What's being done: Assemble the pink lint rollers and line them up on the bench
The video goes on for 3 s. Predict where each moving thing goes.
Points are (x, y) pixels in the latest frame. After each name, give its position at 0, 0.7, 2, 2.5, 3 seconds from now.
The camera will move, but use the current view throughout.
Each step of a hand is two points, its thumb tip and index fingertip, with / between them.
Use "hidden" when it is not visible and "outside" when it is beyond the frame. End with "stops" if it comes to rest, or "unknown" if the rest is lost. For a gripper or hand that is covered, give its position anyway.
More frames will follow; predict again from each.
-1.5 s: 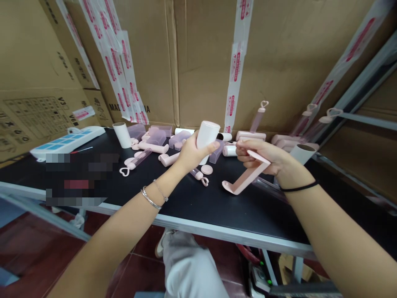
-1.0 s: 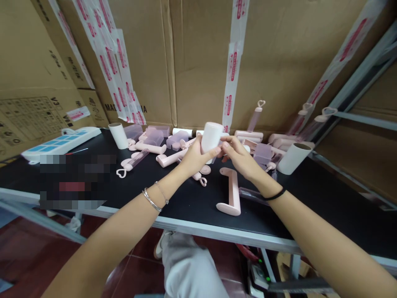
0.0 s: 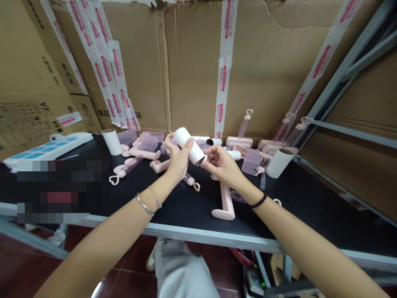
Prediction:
white adhesive roll: (189, 146) (192, 148) (195, 144) (188, 138) (207, 159)
pink roller frame with handle: (226, 197) (226, 197) (226, 197) (227, 184) (227, 150)
round pink end cap: (204, 160) (205, 156) hidden (193, 149) hidden
left hand: (195, 139)/(177, 133) (190, 136)/(180, 135) (206, 156)/(187, 128) (197, 149)/(180, 124) (210, 184)/(207, 140)
right hand: (203, 165)/(206, 156) (204, 161)/(209, 154) (212, 165)/(205, 148) (235, 195)/(226, 173) (230, 149)/(229, 149)

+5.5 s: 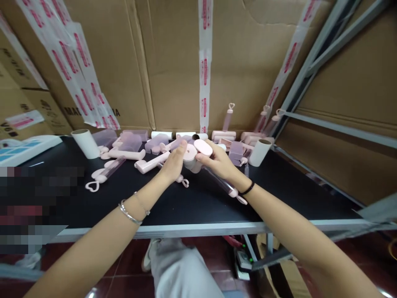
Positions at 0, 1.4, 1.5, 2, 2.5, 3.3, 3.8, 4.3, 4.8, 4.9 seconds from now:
white adhesive roll: hidden (191, 156) (191, 156) (197, 156) (199, 153) (199, 159) (201, 162) (201, 162) (194, 144) (207, 130)
pink roller frame with handle: (203, 154) (203, 167) (204, 167) (210, 164) (211, 161) (211, 166) (212, 168) (210, 166) (205, 143) (217, 133)
right hand: (196, 155)/(199, 153) (203, 143)/(205, 152) (203, 144)/(205, 152) (210, 136)/(210, 148) (212, 137)/(210, 146) (208, 141)/(206, 149) (208, 142)/(205, 152) (210, 144)/(200, 148) (221, 148)/(219, 148) (228, 144)/(228, 143)

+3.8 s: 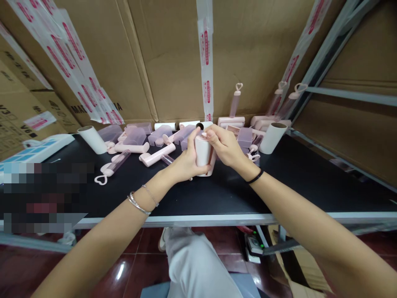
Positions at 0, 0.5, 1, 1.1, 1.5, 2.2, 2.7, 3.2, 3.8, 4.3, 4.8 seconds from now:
white adhesive roll: (203, 152) (202, 152) (197, 133) (210, 117) (214, 113) (196, 129) (199, 126) (193, 136) (197, 131) (191, 130) (197, 129)
pink roller frame with handle: (212, 159) (210, 157) (207, 131) (221, 119) (225, 115) (205, 132) (208, 129) (202, 136) (207, 123) (202, 128) (210, 125)
translucent purple roller cover: hidden (183, 144) (183, 144) (183, 144) (185, 136) (176, 124) (176, 124) (184, 136) (187, 131) (180, 132) (187, 130)
left hand: (211, 167)/(200, 132) (211, 169)/(204, 135) (167, 122)/(167, 115) (180, 136)/(177, 123) (181, 137)/(177, 127) (177, 140)/(176, 116) (179, 141)/(174, 116) (195, 153)/(182, 121) (209, 150)/(190, 124) (200, 139)/(192, 124) (192, 134)/(195, 127)
right hand: (208, 130)/(206, 141) (210, 132)/(201, 138) (226, 136)/(224, 136) (234, 131)/(234, 130) (226, 130)/(236, 130) (213, 139)/(225, 141) (214, 138)/(226, 140) (210, 143)/(220, 141) (208, 122)/(205, 127) (211, 120)/(206, 128) (217, 112)/(218, 120)

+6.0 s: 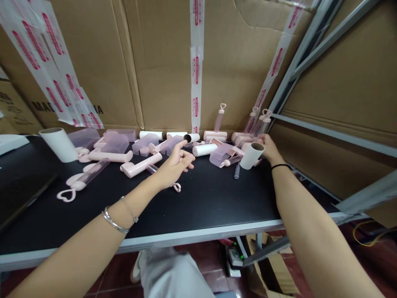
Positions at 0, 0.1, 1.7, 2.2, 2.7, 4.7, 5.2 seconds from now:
pink roller frame with handle: (256, 139) (259, 139) (258, 149) stops
white adhesive roll: (205, 150) (205, 150) (205, 150) (205, 150) (205, 150) hidden (187, 135)
pink roller frame with handle: (236, 151) (236, 151) (236, 151) (231, 160) (241, 151) (238, 119) (204, 142)
white roll with open cardboard core: (252, 156) (252, 157) (250, 179) stops
left hand: (192, 154)/(188, 142) (193, 155)/(188, 142) (169, 148)/(177, 147) unknown

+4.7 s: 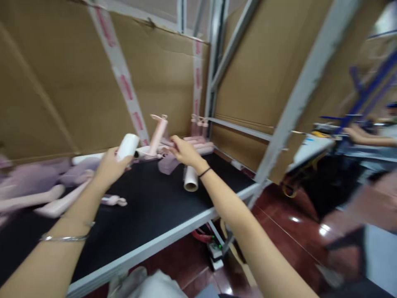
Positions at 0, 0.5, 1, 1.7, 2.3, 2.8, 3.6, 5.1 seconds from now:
white adhesive roll: hidden (116, 159) (115, 164) (119, 169) (130, 176) (138, 185) (138, 184) (127, 178)
pink roller frame with handle: (158, 137) (142, 160) (142, 165) (134, 169) (136, 180) (145, 191) (145, 190) (136, 179)
right hand: (166, 150)/(167, 145) (156, 165)/(158, 164) (159, 165)/(158, 165) (140, 181)/(136, 163) (142, 167)/(139, 155) (143, 163)/(144, 168) (145, 163)/(145, 167) (142, 175)/(141, 160)

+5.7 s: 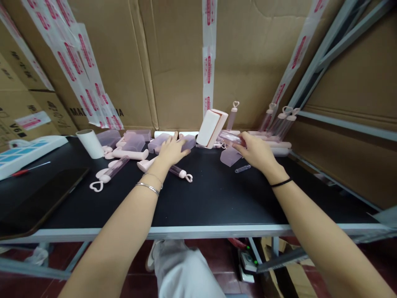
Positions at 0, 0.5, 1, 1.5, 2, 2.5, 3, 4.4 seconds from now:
white adhesive roll: (207, 128) (206, 125) (199, 137) (196, 144) (190, 150) (192, 150) (189, 149) (270, 122)
pink roller frame with handle: (217, 130) (215, 128) (208, 140) (206, 146) (202, 150) (202, 152) (200, 152) (282, 116)
translucent purple roller cover: (188, 142) (164, 120) (188, 132) (188, 143) (186, 148) (188, 150) (185, 149) (262, 122)
left hand: (189, 150)/(187, 141) (166, 125)/(163, 122) (181, 137)/(179, 121) (190, 140)/(186, 125) (195, 143)/(188, 132) (191, 139)/(191, 142) (188, 138)/(187, 142) (211, 149)/(212, 147)
right hand: (234, 144)/(237, 142) (229, 147)/(232, 145) (224, 153)/(225, 150) (226, 155)/(224, 150) (224, 158)/(225, 155) (223, 162)/(227, 162) (221, 164)/(223, 163) (294, 115)/(289, 115)

